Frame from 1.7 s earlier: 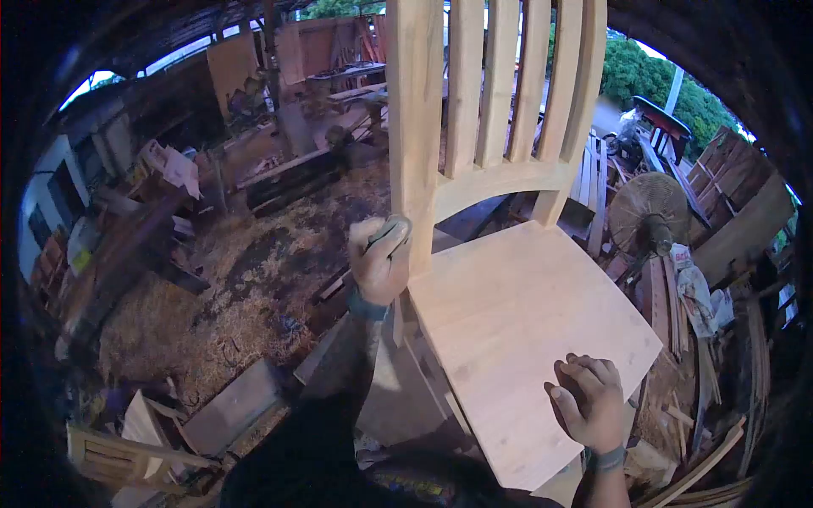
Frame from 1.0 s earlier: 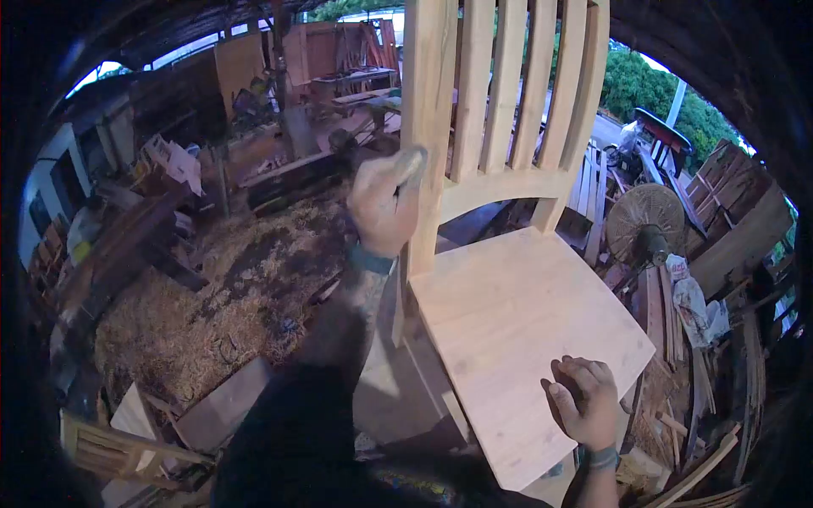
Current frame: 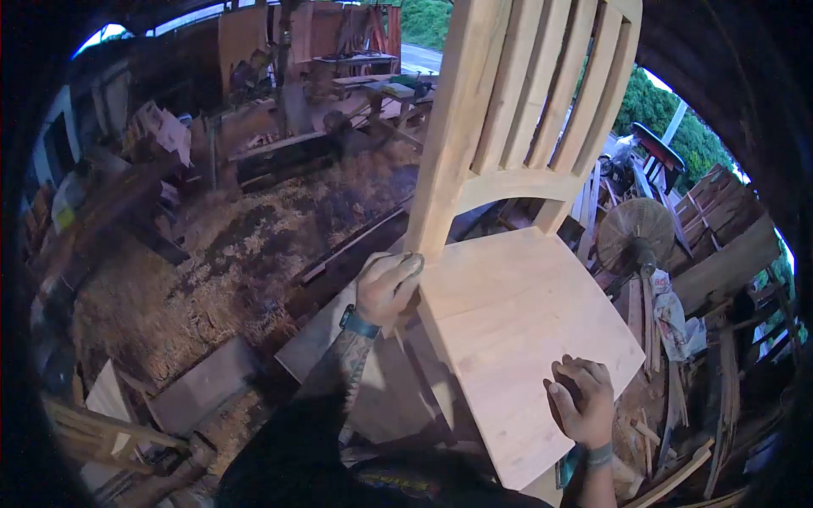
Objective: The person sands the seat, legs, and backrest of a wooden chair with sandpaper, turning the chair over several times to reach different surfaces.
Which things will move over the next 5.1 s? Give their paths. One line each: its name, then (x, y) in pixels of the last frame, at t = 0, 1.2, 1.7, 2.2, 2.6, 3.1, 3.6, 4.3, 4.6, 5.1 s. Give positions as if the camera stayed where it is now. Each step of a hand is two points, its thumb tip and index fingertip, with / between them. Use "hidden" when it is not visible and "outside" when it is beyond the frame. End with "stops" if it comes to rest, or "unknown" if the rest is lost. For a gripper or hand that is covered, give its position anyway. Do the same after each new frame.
folded sandpaper: (409, 262) outside (450, 59) (423, 161) (396, 280) (399, 259) (383, 286) (391, 276) (418, 245) (405, 246)
left hand: (414, 273)/(417, 262) outside unknown
right hand: (558, 388)/(564, 369) (562, 385)/(569, 370) (566, 382)/(575, 367) (557, 375)/(563, 366) (561, 374)/(565, 369) (565, 374)/(570, 368) stops

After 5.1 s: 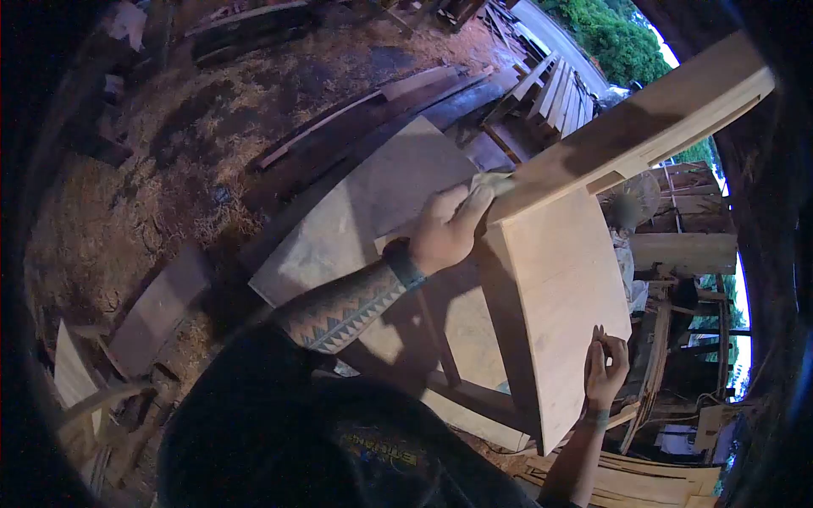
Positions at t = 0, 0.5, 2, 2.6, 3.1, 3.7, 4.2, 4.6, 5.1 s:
folded sandpaper: (489, 187) (423, 241) (391, 227) (382, 230) (401, 274) (400, 278) (405, 283) (408, 286) (417, 300)
left hand: (479, 195)/(486, 190) (409, 232)/(414, 225) (397, 228)/(396, 213) (388, 230)/(389, 230) (415, 306)/(420, 296) (407, 322)/(407, 308) (404, 324)/(411, 311) (407, 316)/(424, 309) (415, 326)/(433, 323)

